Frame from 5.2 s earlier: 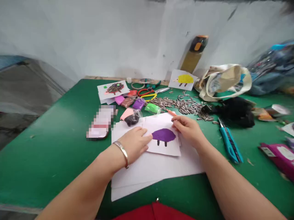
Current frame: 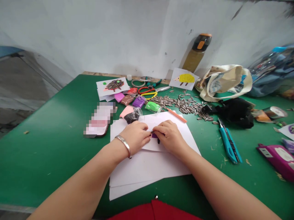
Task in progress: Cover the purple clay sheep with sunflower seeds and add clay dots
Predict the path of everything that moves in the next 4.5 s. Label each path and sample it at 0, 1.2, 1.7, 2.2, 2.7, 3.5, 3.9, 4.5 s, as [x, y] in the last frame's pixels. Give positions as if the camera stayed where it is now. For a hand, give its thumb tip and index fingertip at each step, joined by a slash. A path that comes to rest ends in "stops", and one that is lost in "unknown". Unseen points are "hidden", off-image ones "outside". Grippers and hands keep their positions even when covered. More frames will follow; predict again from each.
striped sunflower seed: hidden hidden hidden hidden hidden [180, 109] [186, 109] [155, 132]
right hand: [155, 131]/[152, 133] [158, 130]/[155, 131] [157, 129]/[156, 133] [158, 129]/[156, 132] [158, 129]/[156, 133] [182, 111]/[180, 112] [186, 114]/[185, 114] [158, 134]/[154, 135]

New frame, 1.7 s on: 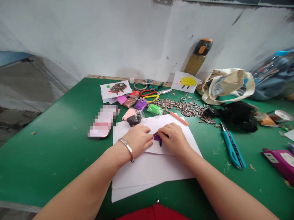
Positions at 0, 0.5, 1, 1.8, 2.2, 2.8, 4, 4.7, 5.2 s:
striped sunflower seed: hidden hidden hidden [182, 112] [188, 112] [157, 135] stops
right hand: [159, 132]/[158, 136] [161, 132]/[158, 134] [160, 132]/[158, 135] [184, 114]/[182, 114] [188, 117]/[187, 116] [160, 136]/[157, 137] [157, 136]/[156, 140] [160, 135]/[160, 140] [160, 135]/[160, 140]

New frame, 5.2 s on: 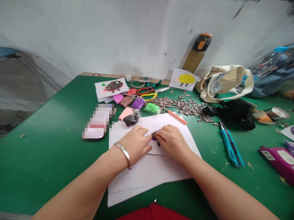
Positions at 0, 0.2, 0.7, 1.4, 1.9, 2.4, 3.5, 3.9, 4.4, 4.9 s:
striped sunflower seed: hidden hidden hidden [185, 116] [180, 117] [159, 136] [155, 138] stops
right hand: [157, 135]/[158, 140] [157, 134]/[156, 139] [190, 116]/[185, 112] [188, 116]/[184, 116] [183, 119]/[180, 119] [163, 138]/[159, 138] [161, 139]/[156, 141] [157, 139]/[153, 140] [156, 138]/[152, 140] [160, 136]/[159, 138]

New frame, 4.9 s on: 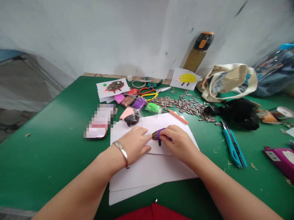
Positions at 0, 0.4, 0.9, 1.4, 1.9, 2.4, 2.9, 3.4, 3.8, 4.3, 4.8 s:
striped sunflower seed: hidden hidden hidden hidden hidden hidden [187, 117] [187, 118] [189, 115] [170, 125] [161, 130]
right hand: [161, 136]/[159, 138] [159, 137]/[158, 141] [159, 137]/[158, 141] [173, 127]/[170, 131] [194, 116]/[187, 110] [191, 118]/[185, 117] [191, 118]/[187, 116] [190, 118]/[187, 120] [193, 115]/[189, 113] [173, 124]/[169, 125] [167, 130]/[162, 130]

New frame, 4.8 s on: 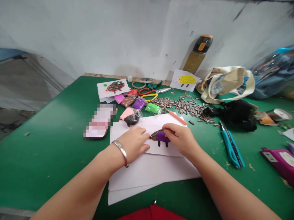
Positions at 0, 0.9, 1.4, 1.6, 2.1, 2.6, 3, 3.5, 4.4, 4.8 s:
left hand: [149, 145]/[148, 142] [150, 147]/[152, 139] [151, 147]/[154, 137] stops
right hand: [166, 130]/[162, 131] [163, 130]/[157, 131] [164, 131]/[157, 132] [164, 130]/[158, 132] [163, 130]/[157, 131] [163, 129]/[158, 128] [162, 131]/[155, 132] [162, 132]/[156, 134] [193, 118]/[188, 116] [193, 121]/[188, 122]

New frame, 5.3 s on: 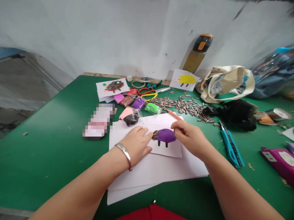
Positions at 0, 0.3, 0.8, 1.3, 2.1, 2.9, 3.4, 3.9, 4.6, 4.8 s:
striped sunflower seed: [174, 130] [167, 134] [160, 134] [158, 133] [159, 134] [158, 134] [158, 134] [158, 134] hidden hidden
striped sunflower seed: hidden hidden hidden hidden hidden [199, 116] [185, 118] [175, 125] [162, 132] [158, 134]
right hand: [178, 130]/[172, 131] [172, 135]/[165, 135] [163, 133]/[161, 135] [162, 133]/[160, 135] [164, 133]/[164, 139] [203, 119]/[198, 116] [190, 121]/[184, 119] [179, 129]/[175, 129] [166, 134]/[160, 134] [162, 133]/[160, 135]

